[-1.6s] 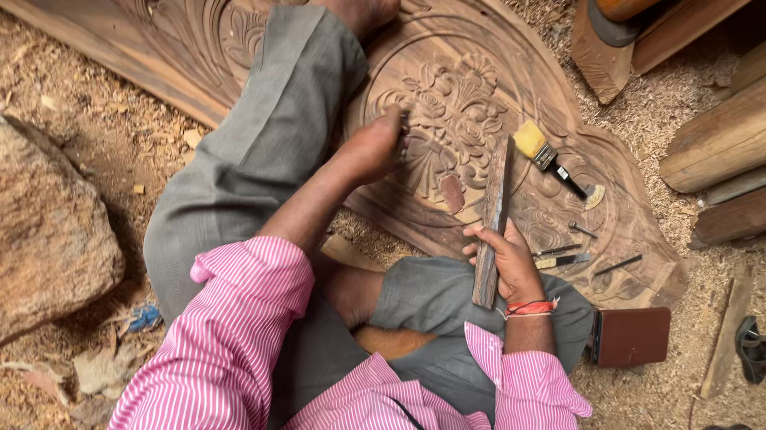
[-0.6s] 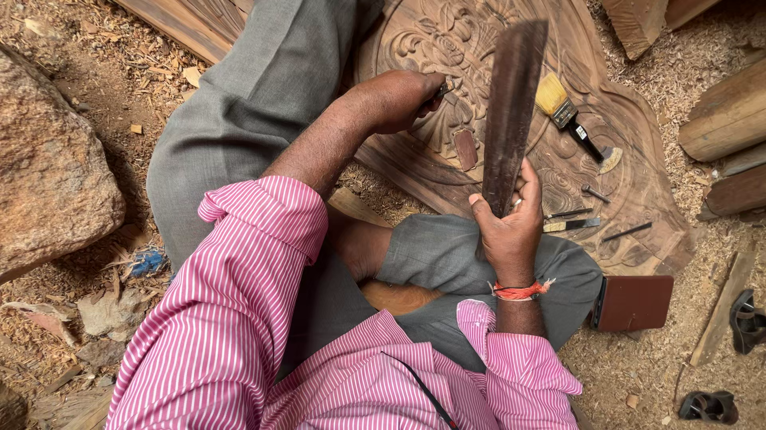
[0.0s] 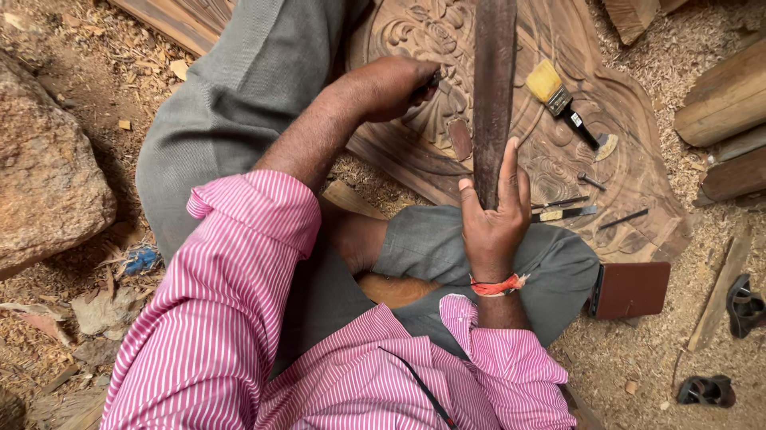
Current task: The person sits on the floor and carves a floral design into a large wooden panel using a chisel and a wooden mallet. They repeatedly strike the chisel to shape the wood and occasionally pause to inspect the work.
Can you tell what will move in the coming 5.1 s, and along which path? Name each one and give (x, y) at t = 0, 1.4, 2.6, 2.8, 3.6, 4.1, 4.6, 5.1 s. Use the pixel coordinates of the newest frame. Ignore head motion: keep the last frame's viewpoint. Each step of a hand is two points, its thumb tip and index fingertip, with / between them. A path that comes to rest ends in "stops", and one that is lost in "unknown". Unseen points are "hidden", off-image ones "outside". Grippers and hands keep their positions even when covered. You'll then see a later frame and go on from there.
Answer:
dark wooden mallet stick: (493, 96) (487, 106) (540, 144) (542, 142) (524, 143) (522, 128) (501, 92) (510, 121)
wide dark metal chisel: (434, 78) (438, 95) (433, 58) (447, 72) (433, 66) (431, 74) (435, 67) (403, 61)
left hand: (419, 94)/(427, 86) (423, 105)/(430, 95) (433, 84)/(444, 72) (432, 95)/(443, 82) (408, 71)/(427, 58) (416, 77)/(422, 77) (411, 75)/(420, 72) (399, 104)/(405, 95)
right hand: (465, 184)/(516, 141) (465, 183)/(509, 145) (498, 185)/(545, 156) (500, 180)/(548, 153) (489, 179)/(532, 149) (486, 172)/(531, 139) (475, 165)/(527, 130) (482, 179)/(524, 142)

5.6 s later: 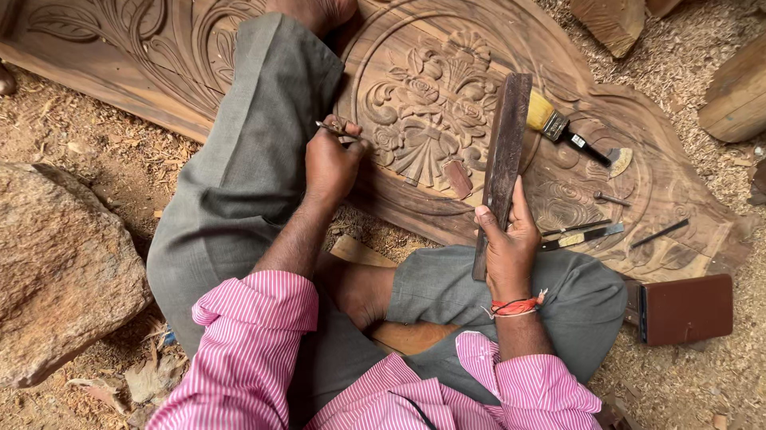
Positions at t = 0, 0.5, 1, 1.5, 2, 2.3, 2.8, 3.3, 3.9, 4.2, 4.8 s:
dark wooden mallet stick: (504, 167) (496, 165) (441, 160) (497, 158) (493, 152) (486, 151) (464, 152) (458, 150) (419, 151) (480, 161) (502, 155)
wide dark metal chisel: (341, 133) (361, 131) (374, 154) (335, 121) (391, 107) (402, 123) (403, 123) (402, 129) (376, 164) (364, 182) (355, 163)
left hand: (364, 133)/(357, 131) (376, 138)/(376, 127) (375, 158)/(382, 143) (356, 127)/(351, 117) (379, 124)/(383, 111) (391, 131)/(400, 122) (393, 134)/(397, 124) (387, 129)/(393, 127) (375, 136)/(397, 130) (365, 165)/(374, 157) (375, 154)/(373, 149)
right hand: (479, 209)/(514, 175) (474, 210)/(508, 174) (449, 221)/(475, 186) (479, 214)/(514, 179) (474, 209)/(509, 175) (470, 208)/(503, 173) (456, 211)/(489, 173) (452, 212)/(484, 174) (442, 216)/(456, 183) (468, 217)/(502, 180) (477, 211)/(515, 179)

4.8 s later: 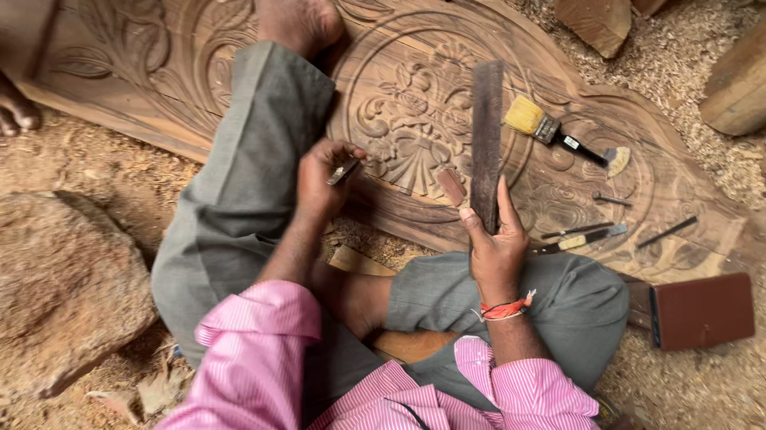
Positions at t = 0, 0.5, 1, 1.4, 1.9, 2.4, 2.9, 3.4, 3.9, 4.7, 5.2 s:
dark wooden mallet stick: (485, 153) (463, 159) (332, 238) (351, 241) (342, 241) (421, 194) (510, 191) (510, 190) (509, 185) (445, 142) (505, 142)
wide dark metal chisel: (345, 172) (348, 177) (353, 179) (356, 178) (358, 177) (372, 194) (335, 170) (328, 142) (355, 120) (356, 115) (336, 124)
left hand: (363, 162)/(360, 158) (350, 169)/(349, 156) (352, 177)/(351, 166) (353, 177)/(352, 168) (356, 177)/(355, 167) (381, 187)/(383, 170) (342, 159)/(345, 153) (345, 139)/(342, 129) (364, 129)/(365, 121) (365, 129)/(365, 120) (355, 132)/(357, 127)
right hand: (465, 209)/(500, 176) (449, 217)/(486, 177) (403, 266)/(368, 243) (410, 265)/(377, 235) (398, 258)/(364, 233) (445, 247)/(463, 202) (510, 218)/(510, 197) (507, 217)/(509, 194) (507, 215)/(512, 191) (459, 202)/(483, 161) (494, 197)/(522, 163)

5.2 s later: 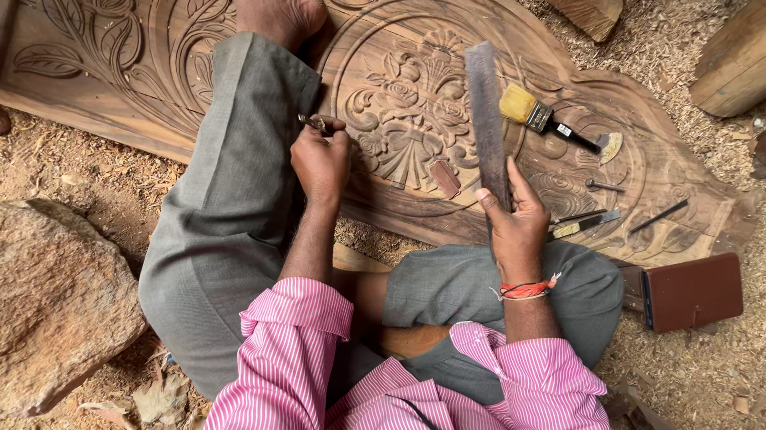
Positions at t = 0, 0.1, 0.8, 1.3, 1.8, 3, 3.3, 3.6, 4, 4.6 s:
dark wooden mallet stick: (488, 137) (480, 139) (480, 135) (476, 157) (476, 157) (464, 134) (433, 116) (376, 110) (367, 121) (491, 138)
wide dark metal chisel: (316, 124) (310, 124) (381, 170) (390, 173) (445, 174) (448, 165) stops
thin dark metal chisel: (658, 216) (658, 216) (658, 216) (665, 209) (672, 201) (362, 108) (360, 112) (355, 127) (348, 147) (339, 176)
left hand: (336, 132)/(338, 126) (332, 128)/(333, 124) (413, 182)/(405, 174) (414, 195)/(407, 166) (459, 224)/(463, 208) (345, 123)/(355, 117) (342, 128)/(352, 114) (338, 137)/(357, 114) (339, 139)/(353, 126) (339, 177)/(344, 161)
right hand: (480, 192)/(506, 157) (476, 195)/(502, 159) (486, 182)/(503, 149) (637, 213)/(631, 207) (662, 198)/(660, 209) (459, 171)/(467, 150) (437, 167)/(444, 131) (398, 184)/(418, 128) (390, 188)/(396, 139) (482, 190)/(510, 151)

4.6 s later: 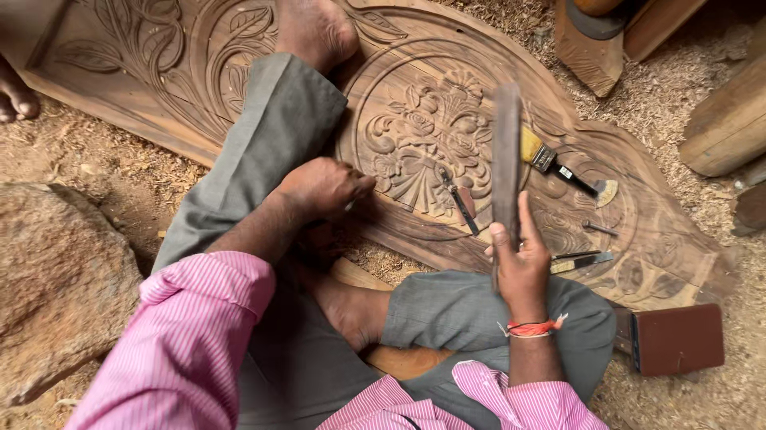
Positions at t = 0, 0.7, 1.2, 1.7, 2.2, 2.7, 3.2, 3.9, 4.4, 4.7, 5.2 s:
dark wooden mallet stick: (506, 179) (508, 177) (487, 175) (397, 185) (457, 173) (463, 174) (449, 180) (424, 184) (525, 175) (553, 183) (617, 190)
thin dark metal chisel: (356, 198) (367, 152) (378, 151) (355, 137) (330, 120) (365, 151) (372, 156) (374, 157) (377, 158) (378, 158) (452, 210)
left hand: (355, 198)/(361, 184) (365, 170)/(363, 159) (365, 169)/(365, 158) (365, 168)/(360, 168) (352, 141)/(348, 132) (372, 164)/(365, 163) (367, 167)/(365, 160) (357, 174)/(366, 150) (367, 167)/(369, 162) (391, 169)/(379, 169) (458, 226)/(440, 211)
right hand: (493, 228)/(523, 193) (492, 222)/(523, 192) (477, 223)/(506, 188) (419, 246)/(434, 202) (460, 236)/(484, 196) (462, 237)/(487, 197) (451, 246)/(473, 203) (426, 246)/(445, 209) (493, 225)/(523, 195) (518, 219)/(543, 193) (560, 218)/(596, 198)

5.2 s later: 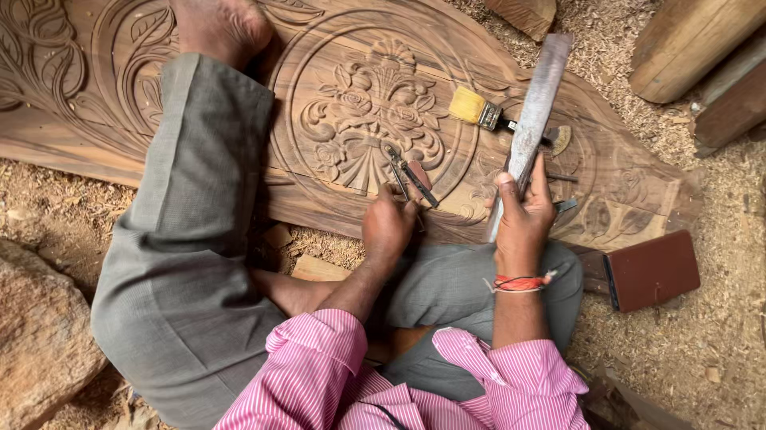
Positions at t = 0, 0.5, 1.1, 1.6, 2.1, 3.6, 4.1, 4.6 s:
dark wooden mallet stick: (530, 134) (442, 133) (439, 140) (439, 140) (439, 140) (441, 129) (450, 110) (452, 123)
slim dark metal gouge: (532, 207) (532, 207) (532, 207) (532, 207) (533, 187) (359, 113) (380, 61) (397, 179)
left hand: (416, 204)/(397, 192) (415, 220)/(404, 215) (370, 222)/(361, 221) (407, 239)/(398, 232) (400, 248)/(389, 238) (365, 129)/(365, 119) (376, 102)/(376, 84) (414, 196)/(400, 184)
right hand: (504, 175)/(536, 148) (457, 178)/(473, 151) (417, 189)/(421, 175) (565, 175)/(562, 170) (549, 195)/(553, 191) (449, 167)/(472, 130) (464, 154)/(479, 126) (413, 164)/(425, 163)

